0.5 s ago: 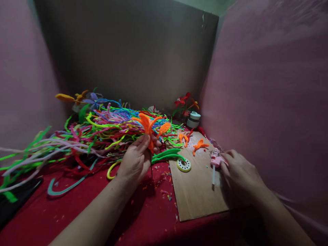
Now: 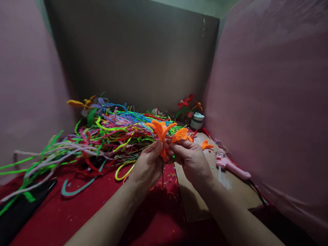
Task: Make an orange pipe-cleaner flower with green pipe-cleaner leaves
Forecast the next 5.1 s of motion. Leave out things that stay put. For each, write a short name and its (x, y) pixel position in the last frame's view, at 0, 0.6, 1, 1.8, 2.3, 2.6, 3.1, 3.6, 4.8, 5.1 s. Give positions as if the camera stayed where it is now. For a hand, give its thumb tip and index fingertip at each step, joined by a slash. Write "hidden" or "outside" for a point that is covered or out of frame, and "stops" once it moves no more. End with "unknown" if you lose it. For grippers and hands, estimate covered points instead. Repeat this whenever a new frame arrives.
orange pipe-cleaner flower: (162, 133) (165, 133) (167, 134) (168, 135) (169, 138) (174, 140) (174, 140) (170, 136) (137, 121) (144, 125)
left hand: (165, 144)/(169, 147) (165, 143)/(172, 146) (167, 143)/(172, 152) (167, 145)/(175, 150) (169, 149)/(172, 161) (172, 151)/(178, 149) (168, 148)/(169, 160) (167, 147)/(166, 160) (146, 132)/(147, 138) (148, 133)/(150, 140)
right hand: (172, 143)/(168, 144) (173, 145)/(169, 148) (172, 146)/(168, 147) (169, 143)/(166, 142) (169, 147)/(163, 151) (172, 149)/(167, 151) (173, 148)/(168, 153) (172, 146)/(168, 158) (182, 134)/(178, 133) (187, 167)/(187, 156)

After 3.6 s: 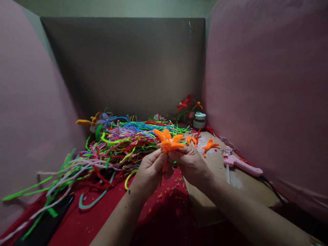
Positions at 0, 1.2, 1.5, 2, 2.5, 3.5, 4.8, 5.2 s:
orange pipe-cleaner flower: (168, 142) (135, 132) (142, 135) (169, 147) (147, 139) (153, 141) (169, 147) (170, 148)
white and yellow wire spool: hidden (195, 170) (192, 169) (211, 160) (169, 153) hidden hidden (176, 166)
left hand: (167, 153)/(168, 166) (144, 142)/(147, 147) (147, 142)/(151, 148) (170, 154)/(174, 159) (150, 148)/(155, 152) (156, 149)/(158, 152) (172, 156)/(171, 164) (171, 158)/(171, 167)
right hand: (170, 152)/(169, 164) (181, 138)/(178, 137) (193, 169)/(192, 158) (210, 164)/(205, 146) (171, 157)/(171, 146) (169, 157)/(167, 160) (169, 154)/(170, 154) (170, 156)/(169, 157)

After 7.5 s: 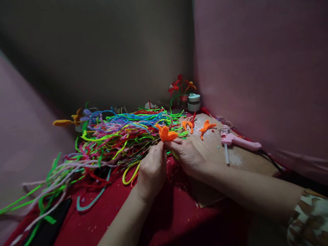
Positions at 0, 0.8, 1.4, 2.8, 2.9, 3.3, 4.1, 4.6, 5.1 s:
orange pipe-cleaner flower: (166, 134) (163, 136) (164, 134) (158, 143) (158, 144) (159, 142) (167, 133) (164, 136) (159, 136)
white and yellow wire spool: (175, 155) (172, 156) (172, 156) (170, 164) (170, 165) (171, 162) (174, 155) hidden hidden
left hand: (163, 151)/(165, 143) (162, 150)/(160, 146) (164, 153)/(164, 145) (153, 147)/(151, 146) (151, 146)/(149, 144) unknown
right hand: (165, 142)/(162, 144) (164, 147)/(160, 149) (165, 144)/(162, 142) (158, 155)/(151, 153) (158, 157)/(151, 156) (157, 155)/(153, 153) (164, 141)/(159, 143) (159, 148)/(161, 153) (160, 145)/(157, 146)

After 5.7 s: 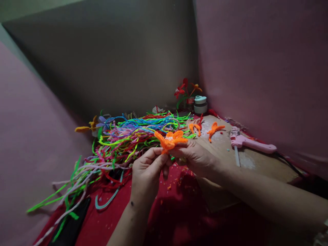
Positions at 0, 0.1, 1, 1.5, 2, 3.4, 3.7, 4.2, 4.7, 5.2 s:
left hand: (167, 154)/(168, 155) (169, 153)/(170, 156) (171, 154)/(172, 157) (167, 158)/(170, 171) (168, 155)/(172, 157) (169, 159)/(171, 173) (165, 164)/(170, 180) (150, 149)/(143, 134) (163, 154)/(162, 154) (166, 150)/(168, 143)
right hand: (170, 151)/(169, 154) (172, 151)/(167, 153) (170, 149)/(168, 150) (171, 155)/(170, 156) (169, 154)/(167, 150) (170, 158)/(171, 164) (170, 164)/(174, 176) (166, 148)/(166, 158) (166, 148)/(162, 154) (167, 149)/(168, 158)

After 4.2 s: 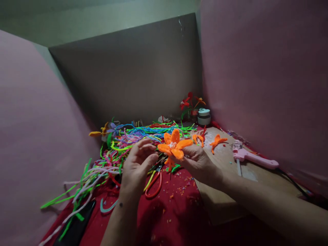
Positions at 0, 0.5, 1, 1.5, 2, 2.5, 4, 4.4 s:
orange pipe-cleaner flower: (173, 146) (172, 146) (173, 146) (175, 149) (179, 151) (178, 175) (178, 162) (184, 163)
left hand: (159, 156)/(153, 142) (169, 161)/(169, 161) (173, 157)/(175, 151) (156, 152)/(160, 140) (164, 169)/(171, 165) (179, 157)/(181, 161) (171, 165)/(169, 149) (187, 176)/(186, 150)
right hand: (173, 156)/(172, 165) (172, 155)/(168, 161) (173, 157)/(173, 165) (176, 158)/(177, 164) (179, 160)/(182, 170) (181, 179)/(180, 186) (178, 171)/(178, 177) (180, 171)/(177, 176)

